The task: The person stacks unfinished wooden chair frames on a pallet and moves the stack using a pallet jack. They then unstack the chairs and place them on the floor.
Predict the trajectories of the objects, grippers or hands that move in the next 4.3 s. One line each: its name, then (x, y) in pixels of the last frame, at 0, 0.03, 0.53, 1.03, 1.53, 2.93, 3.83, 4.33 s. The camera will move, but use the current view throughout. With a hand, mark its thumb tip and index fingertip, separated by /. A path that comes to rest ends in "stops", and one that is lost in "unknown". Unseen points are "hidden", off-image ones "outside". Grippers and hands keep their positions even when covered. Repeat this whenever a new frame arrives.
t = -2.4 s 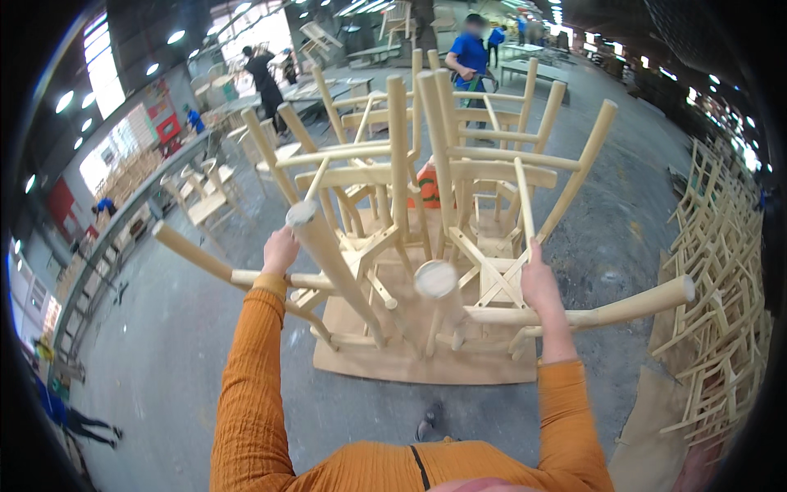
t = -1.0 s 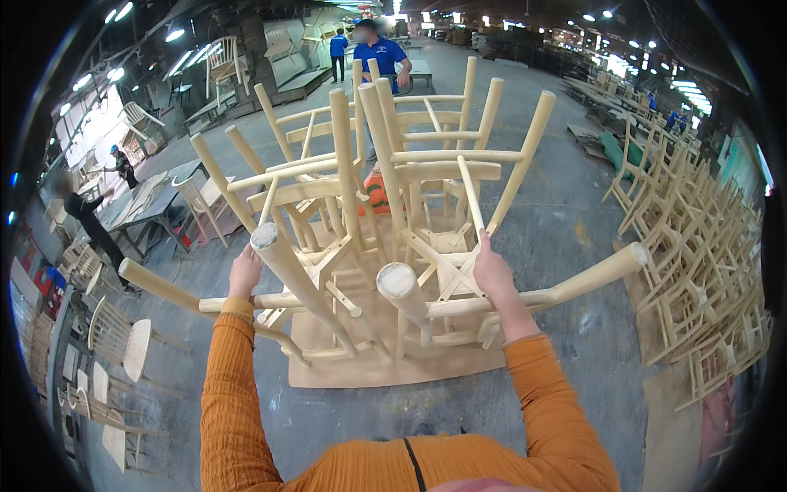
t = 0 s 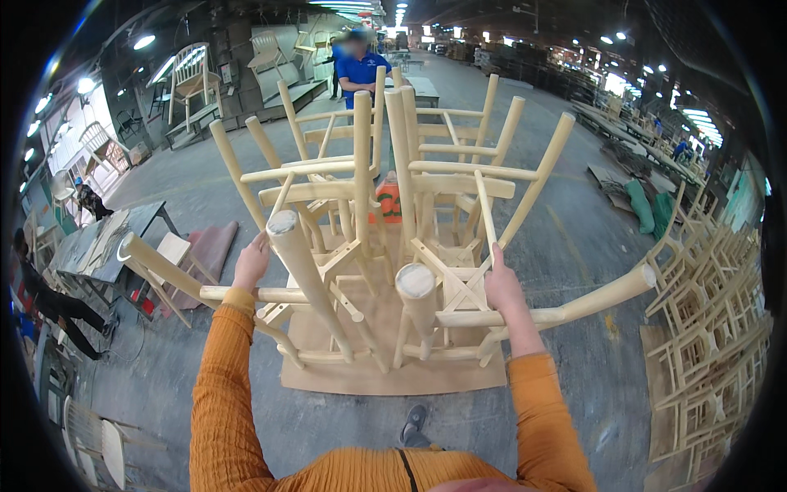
unfinished wooden chair frame: (314, 252) (317, 252) (314, 249) (307, 230) (302, 207) (335, 158) (321, 144) (318, 143)
unfinished wooden chair frame: (465, 273) (466, 274) (476, 244) (443, 219) (431, 199) (410, 150) (380, 139) (371, 135)
cardboard-covered pallet of chair frames: (391, 320) (394, 319) (389, 302) (370, 270) (371, 231) (377, 174) (353, 162) (350, 157)
left hand: (272, 243)/(271, 234) (270, 244)/(268, 234) (281, 229)/(280, 223) (282, 219)/(279, 207) (281, 192)/(278, 184) (333, 161)/(330, 164) (337, 146)/(332, 150) (326, 144)/(323, 149)
right hand: (494, 274)/(501, 246) (492, 276)/(499, 247) (499, 251)/(502, 221) (483, 222)/(481, 196) (448, 191)/(447, 172) (405, 165)/(409, 161) (384, 145)/(391, 142) (370, 144)/(376, 140)

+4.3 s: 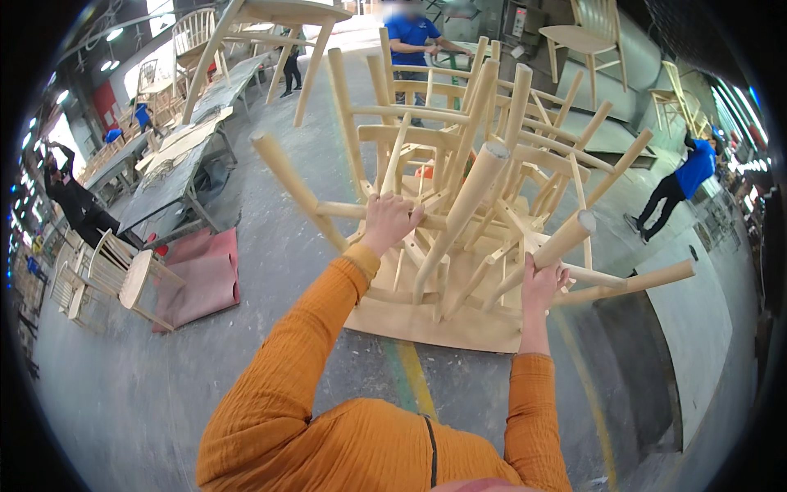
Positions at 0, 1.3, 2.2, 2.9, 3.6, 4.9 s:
unfinished wooden chair frame: (403, 191) (438, 128) (447, 113) (461, 107) (459, 87) (448, 61)
unfinished wooden chair frame: (547, 234) (523, 146) (524, 151) (528, 131) (514, 104) (485, 70)
cardboard-covered pallet of chair frames: (453, 273) (474, 171) (474, 152) (497, 134) (486, 105) (466, 72)
left hand: (418, 208)/(408, 213) (445, 127)/(432, 120) (456, 116)/(448, 115) (460, 102)/(447, 94) (454, 80)/(449, 77) (444, 57)/(442, 56)
right hand: (528, 257)/(550, 252) (524, 166)/(530, 159) (555, 159)/(559, 154) (540, 135)/(544, 132) (524, 106)/(527, 105) (492, 70)/(493, 69)

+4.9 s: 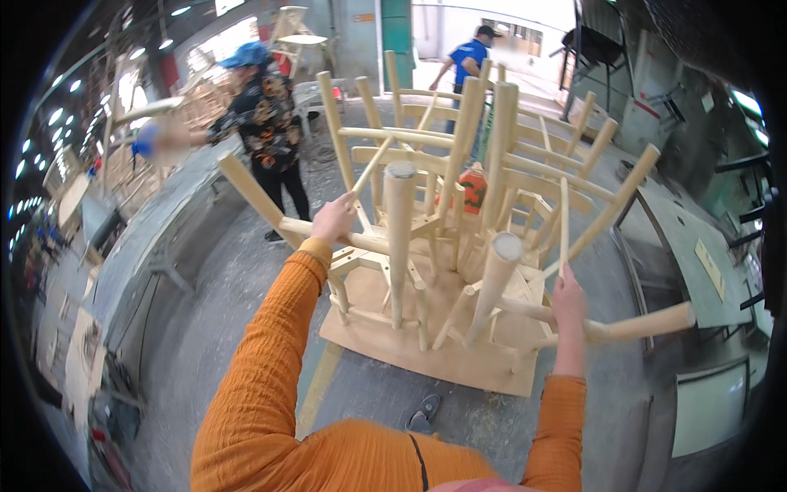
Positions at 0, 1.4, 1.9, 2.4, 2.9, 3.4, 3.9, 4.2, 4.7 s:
unfinished wooden chair frame: (375, 221) (445, 99) (454, 83) (455, 73) (460, 68) (463, 61) (468, 58) stops
unfinished wooden chair frame: (531, 268) (512, 118) (510, 99) (503, 86) (500, 77) (498, 70) (499, 66) (498, 63) (497, 58)
cardboard-covered pallet of chair frames: (440, 301) (475, 118) (478, 100) (478, 87) (478, 78) (480, 70) (481, 66) (482, 63) (484, 60)
left hand: (355, 209)/(352, 194) (434, 95)/(429, 89) (449, 80)/(444, 76) (450, 69)/(447, 66) (457, 63)/(454, 61) (460, 58)/(458, 56) (465, 55)/(463, 52) stops
right hand: (563, 280)/(567, 264) (525, 116)/(527, 112) (522, 98)/(524, 95) (511, 83)/(513, 81) (508, 75)/(509, 74) (504, 68)/(506, 67) (505, 64)/(506, 63) (504, 61)/(505, 60) (501, 56)/(502, 55)

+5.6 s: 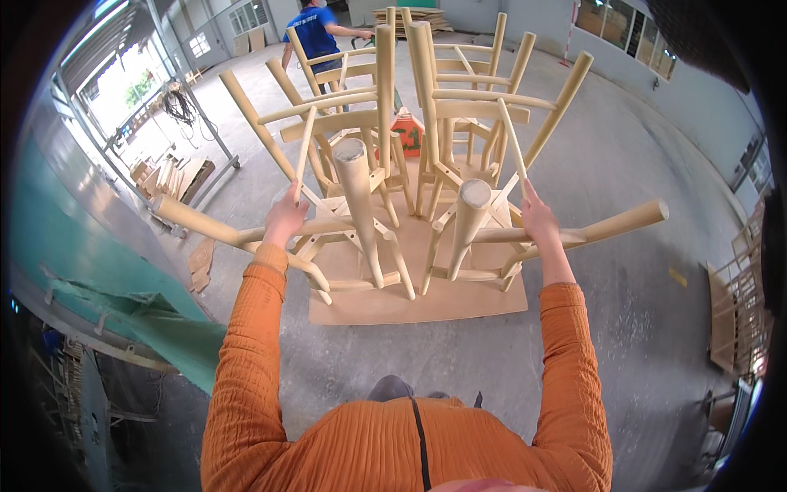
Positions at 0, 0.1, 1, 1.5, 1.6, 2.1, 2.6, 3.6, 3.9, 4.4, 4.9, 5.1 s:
unfinished wooden chair frame: (330, 203) (336, 203) (383, 170) (404, 146) (407, 134) (409, 92) (419, 65) (428, 30) (427, 25) (431, 16) stops
unfinished wooden chair frame: (492, 207) (507, 206) (542, 189) (554, 174) (552, 162) (535, 117) (522, 87) (501, 44) (492, 36) (484, 24) (476, 17) (476, 18)
cardboard-covered pallet of chair frames: (416, 252) (421, 253) (460, 235) (477, 210) (481, 194) (478, 136) (474, 97) (467, 47) (463, 38) (460, 26) (455, 19) (455, 19)
left hand: (304, 200)/(295, 176) (309, 199)/(299, 174) (361, 172)/(348, 144) (382, 150)/(366, 122) (387, 135)/(374, 109) (390, 93)/(380, 74) (405, 63)/(399, 49) (420, 28)/(415, 21) (417, 22)/(414, 15) (425, 14)/(421, 9) (421, 9)/(418, 4) (423, 8)/(421, 4)
right hand: (526, 202)/(529, 180) (539, 203)/(541, 181) (572, 193)/(574, 173) (580, 175)/(582, 157) (580, 165)/(581, 148) (556, 118)/(558, 107) (541, 86)/(543, 78) (514, 41)/(515, 37) (504, 34)/(506, 31) (493, 22)/(494, 20) (484, 16)/(485, 13) (483, 15)/(485, 13)

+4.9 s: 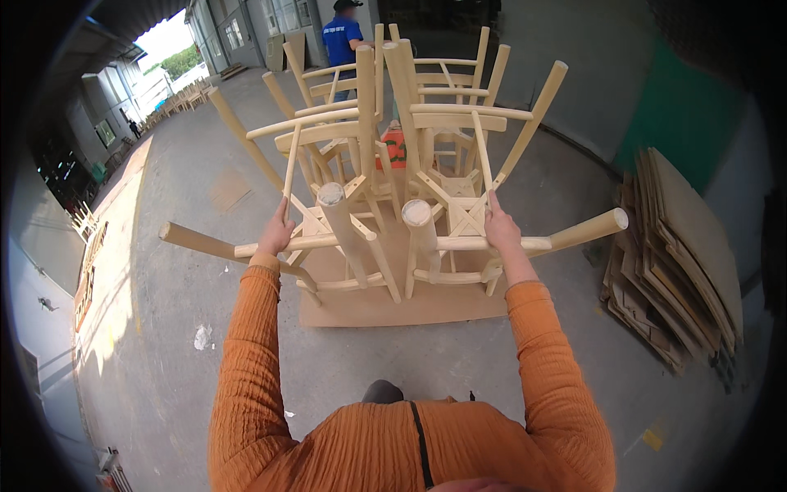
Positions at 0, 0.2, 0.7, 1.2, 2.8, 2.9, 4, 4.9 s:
unfinished wooden chair frame: (317, 219) (329, 184) (351, 102) (367, 79) (376, 35) (377, 35) (373, 34) (370, 30)
unfinished wooden chair frame: (465, 215) (459, 182) (443, 97) (435, 75) (414, 32) (415, 33) (407, 32) (401, 29)
cardboard-covered pallet of chair frames: (400, 256) (400, 214) (404, 119) (407, 87) (398, 38) (398, 38) (390, 38) (385, 33)
left hand: (293, 221)/(285, 194) (308, 182)/(302, 161) (337, 101)/(333, 90) (358, 76)/(354, 67) (371, 34)/(369, 30) stops
right hand: (490, 213)/(493, 190) (481, 175)/(485, 158) (457, 94)/(459, 85) (444, 73)/(446, 67) (420, 33)/(421, 28) (421, 33)/(422, 28) (414, 32)/(415, 28) (406, 29)/(407, 25)

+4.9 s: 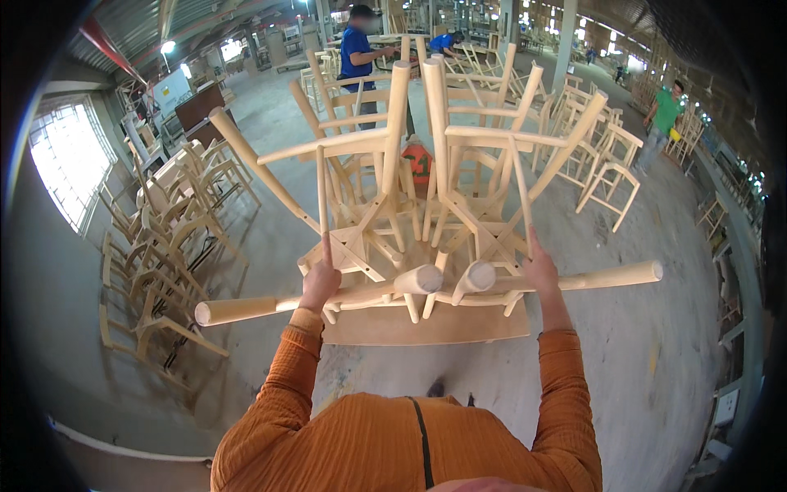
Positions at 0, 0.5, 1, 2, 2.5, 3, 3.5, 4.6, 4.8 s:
unfinished wooden chair frame: (347, 248) (361, 163) (369, 118) (359, 88) (358, 88) (355, 86) (354, 82) (350, 84) (353, 93)
unfinished wooden chair frame: (502, 244) (473, 153) (450, 108) (421, 79) (418, 74) (417, 71) (417, 70) (415, 60) (414, 59)
cardboard-covered pallet of chair frames: (421, 277) (408, 159) (400, 103) (386, 70) (390, 66) stops
left hand: (334, 272)/(320, 233) (354, 179)/(344, 151) (368, 124)/(358, 107) (359, 97)/(348, 86) (354, 86)/(344, 85) (352, 84)/(343, 85) (352, 79)/(343, 81) (338, 81)/(339, 85) (337, 88)/(339, 92)
right hand: (526, 259)/(532, 226) (497, 164)/(498, 141) (472, 111)/(472, 94) (440, 84)/(440, 73) (433, 78)/(433, 68) (432, 76)/(433, 66) (430, 68)/(434, 63) (425, 59)/(426, 49) (422, 58)/(424, 48)

